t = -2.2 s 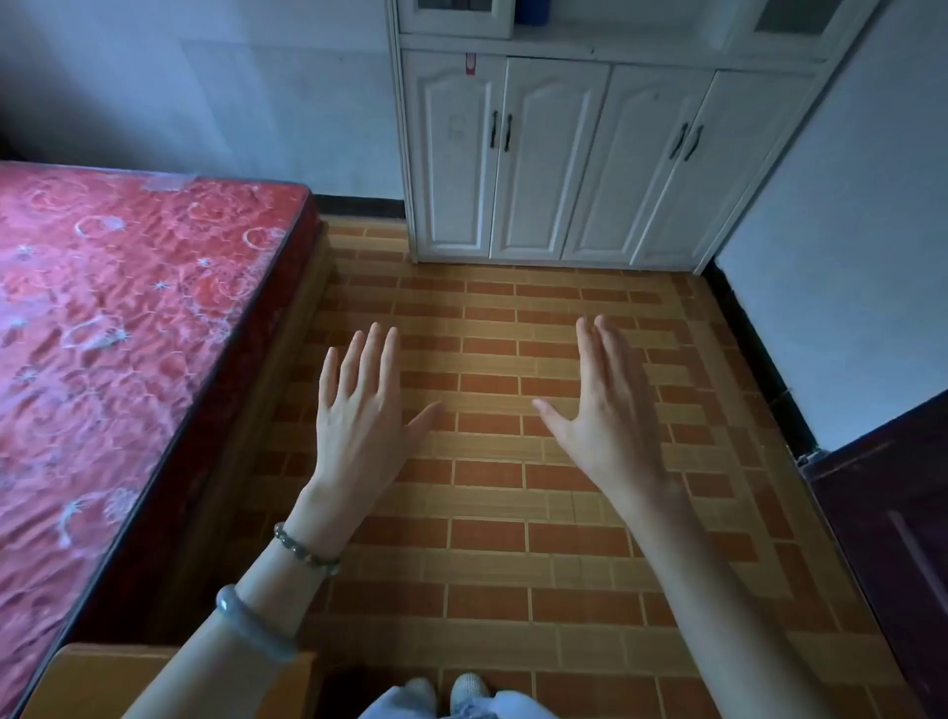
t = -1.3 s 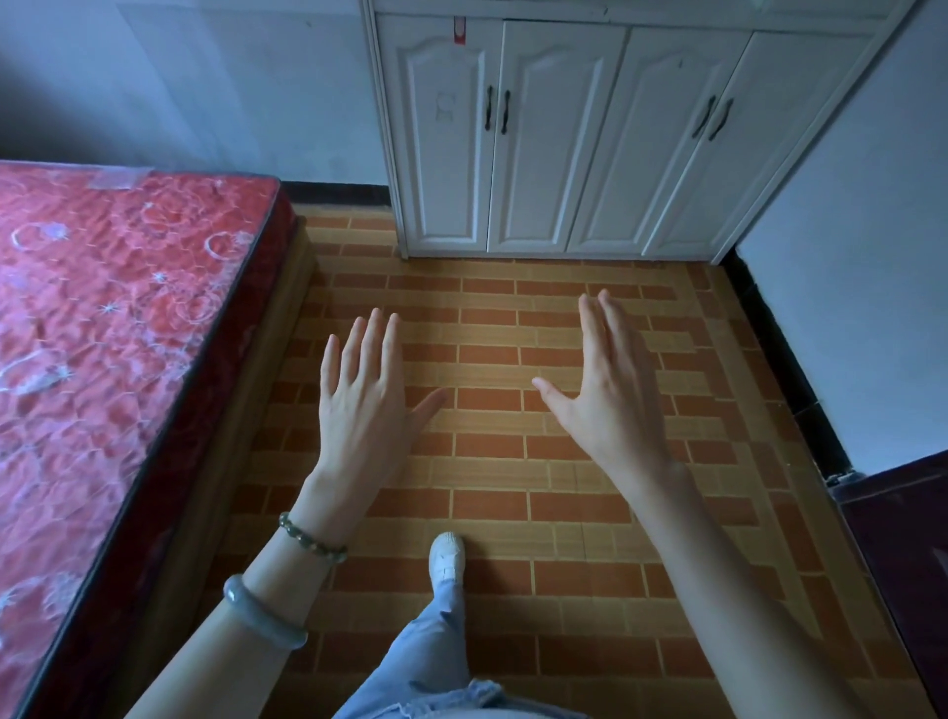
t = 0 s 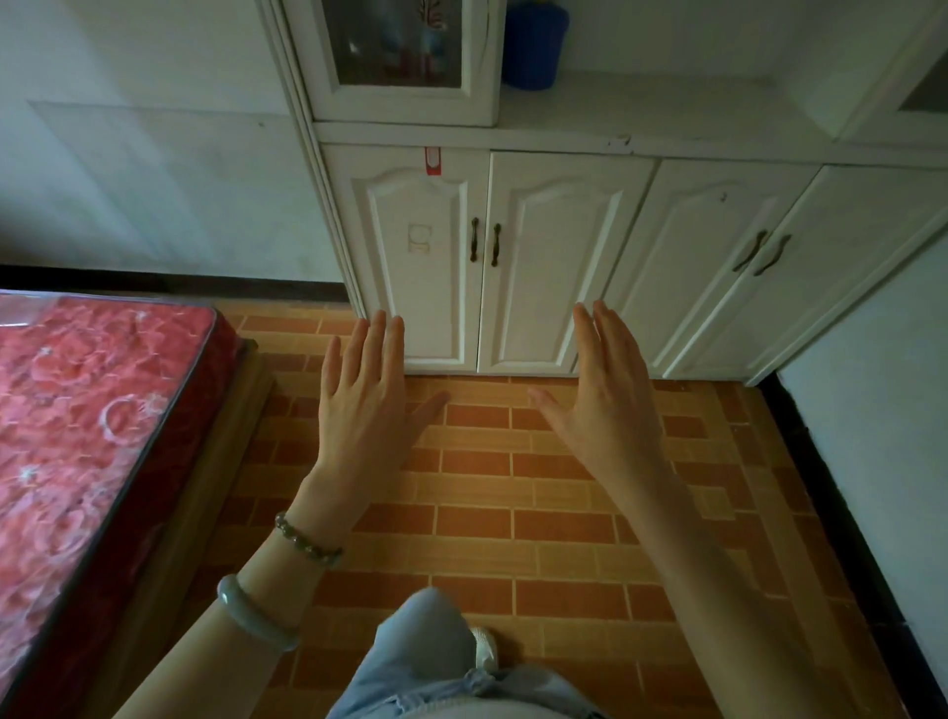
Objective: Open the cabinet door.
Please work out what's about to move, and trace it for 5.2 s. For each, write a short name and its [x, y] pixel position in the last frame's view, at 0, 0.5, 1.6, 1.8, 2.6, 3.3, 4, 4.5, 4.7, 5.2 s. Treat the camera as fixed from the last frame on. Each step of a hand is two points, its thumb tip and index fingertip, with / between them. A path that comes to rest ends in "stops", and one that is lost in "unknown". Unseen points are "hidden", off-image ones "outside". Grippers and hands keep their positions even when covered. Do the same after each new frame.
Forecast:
white-framed glass cabinet door: [397, 53] [397, 53] [397, 53] [397, 53] [397, 53] outside outside outside outside outside
left hand: [451, 388]/[396, 322] [457, 236]/[413, 187] [462, 57]/[426, 23] outside outside outside outside outside outside outside
right hand: [529, 384]/[581, 306] [510, 227]/[548, 166] [498, 67]/[526, 10] outside outside outside outside outside outside outside

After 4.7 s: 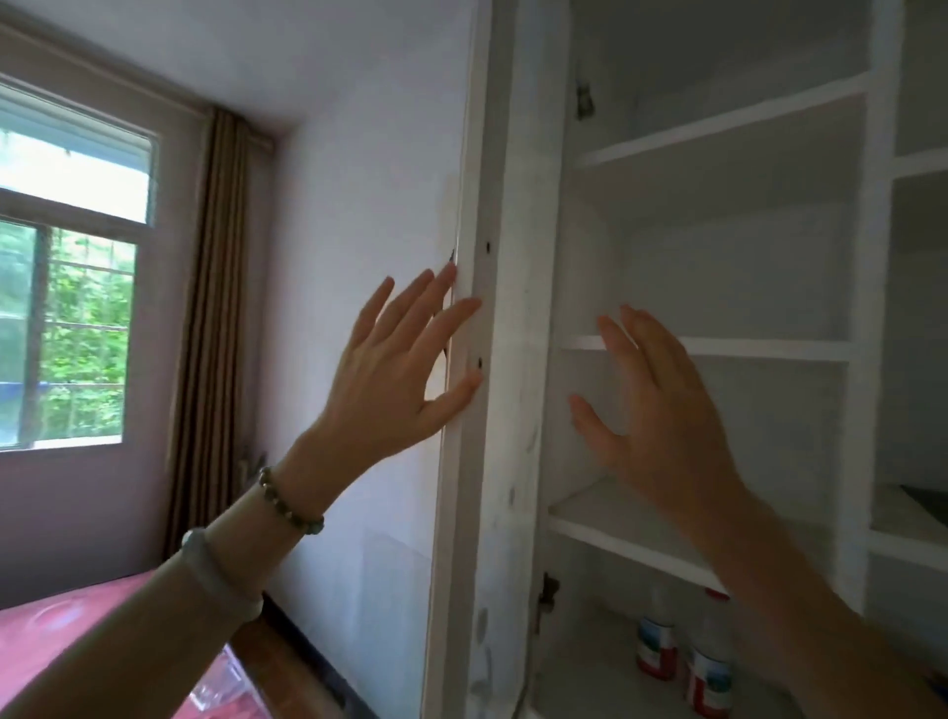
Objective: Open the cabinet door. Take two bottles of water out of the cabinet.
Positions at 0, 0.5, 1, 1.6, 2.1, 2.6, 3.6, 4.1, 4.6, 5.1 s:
white-framed glass cabinet door: [499, 356] [463, 356] [459, 584] [459, 584] [459, 584] [459, 584] [459, 584] [459, 584] [459, 584] hidden
red-capped water bottle: [658, 633] [658, 633] [658, 633] [658, 633] [658, 633] [659, 631] [636, 713] outside outside hidden
red-capped water bottle: [711, 663] [711, 663] [711, 663] [711, 663] [711, 663] [708, 659] outside outside outside hidden
left hand: [480, 361]/[470, 296] [397, 361]/[387, 300] [442, 397]/[416, 333] [653, 616]/[611, 568] [669, 644]/[637, 607] [679, 653]/[650, 623] outside outside outside unknown
right hand: [576, 388]/[604, 321] [470, 398]/[498, 331] [507, 413]/[534, 345] [688, 640]/[710, 586] [686, 671]/[719, 637] [681, 675]/[713, 653] outside outside outside unknown

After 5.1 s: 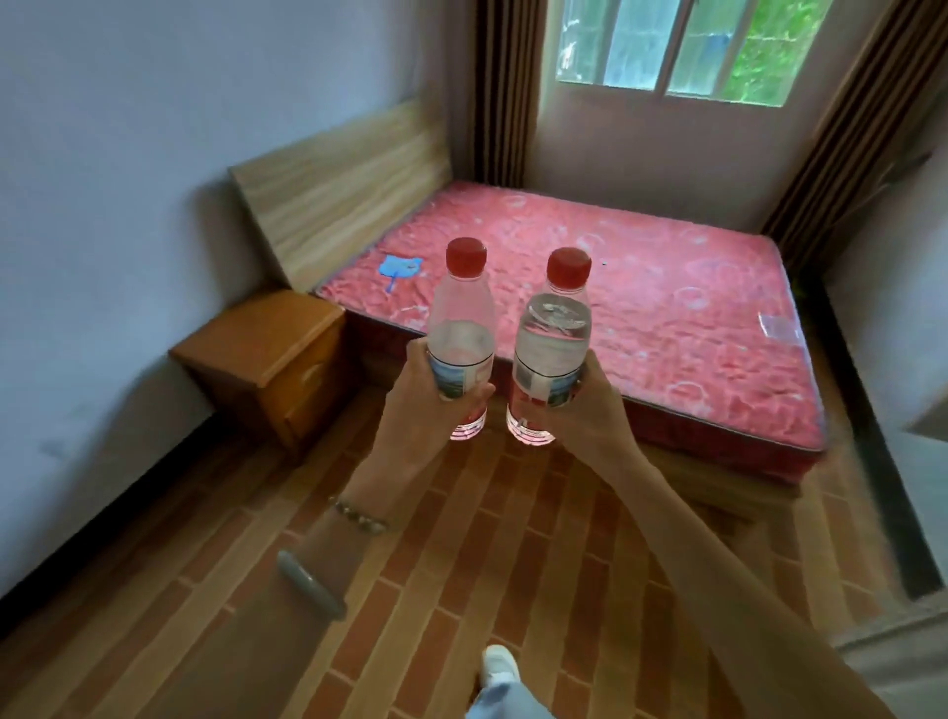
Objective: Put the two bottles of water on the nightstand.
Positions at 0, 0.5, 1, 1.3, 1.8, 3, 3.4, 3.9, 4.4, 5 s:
red-capped water bottle: [461, 340] [314, 260] [257, 218] [218, 186] [194, 160] [229, 288] stops
red-capped water bottle: [550, 348] [382, 246] [312, 202] [268, 170] [233, 149] [249, 275] stops
left hand: [488, 382]/[440, 341] [351, 292]/[301, 269] [293, 244]/[249, 234] [250, 213]/[213, 203] [222, 188]/[188, 180] [251, 305]/[225, 309] [252, 311]/[226, 314] [255, 309]/[224, 312] [221, 235]/[180, 237] [178, 193]/[125, 179]
right hand: [513, 404]/[550, 348] [371, 298]/[384, 254] [311, 247]/[316, 212] [266, 211]/[274, 181] [235, 185]/[240, 161] [257, 301]/[253, 285] [260, 310]/[257, 295] [260, 304]/[258, 289] [231, 231]/[221, 209] [186, 179]/[152, 148]

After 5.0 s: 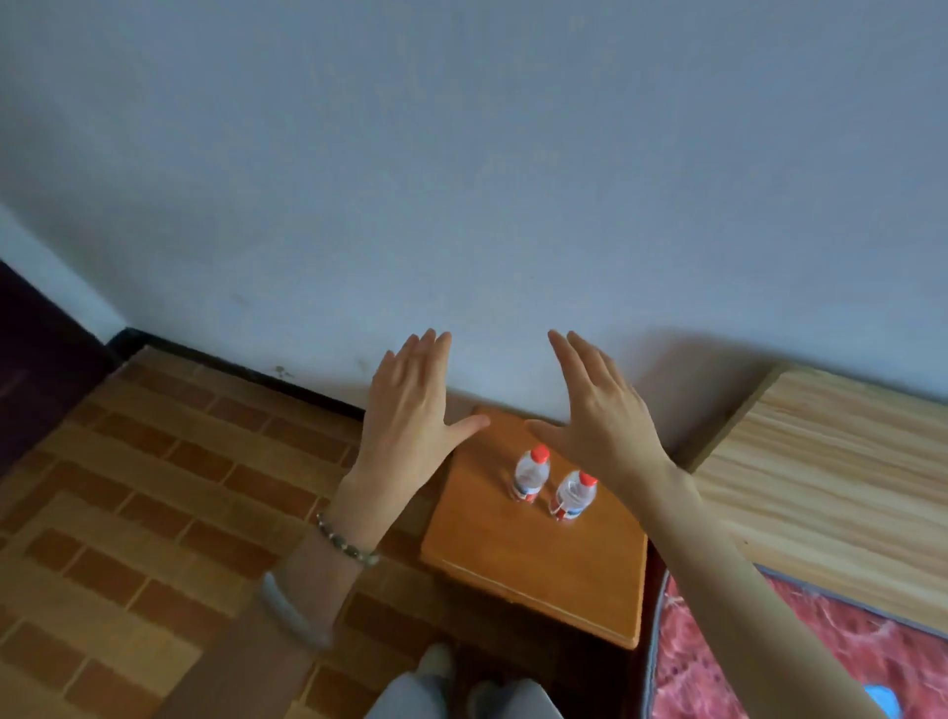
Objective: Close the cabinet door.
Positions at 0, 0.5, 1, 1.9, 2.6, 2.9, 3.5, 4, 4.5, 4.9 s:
left hand: [483, 419]/[440, 338] [209, 597]/[44, 557] unknown
right hand: [525, 415]/[552, 325] [189, 616]/[156, 485] outside unknown

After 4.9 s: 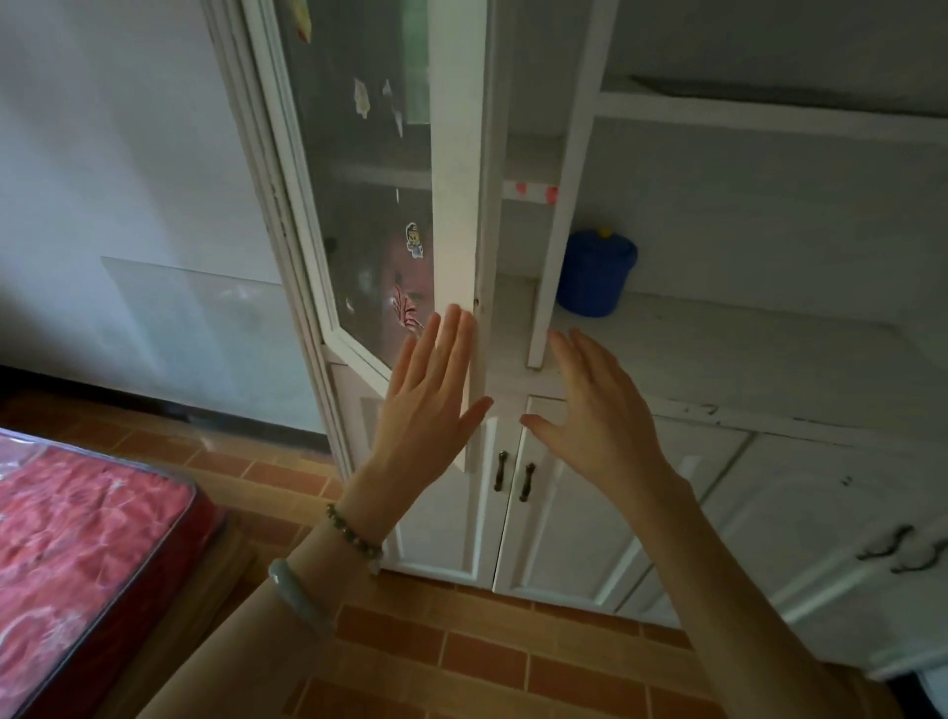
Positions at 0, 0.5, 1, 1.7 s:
white-framed glass cabinet door: [385, 193] [406, 171] [421, 179] [411, 187]
left hand: [493, 395]/[462, 319] [542, 350]/[532, 277] [539, 330]/[540, 259] [544, 332]/[542, 255]
right hand: [518, 413]/[553, 324] [566, 351]/[606, 281] [553, 328]/[591, 269] [558, 325]/[590, 263]

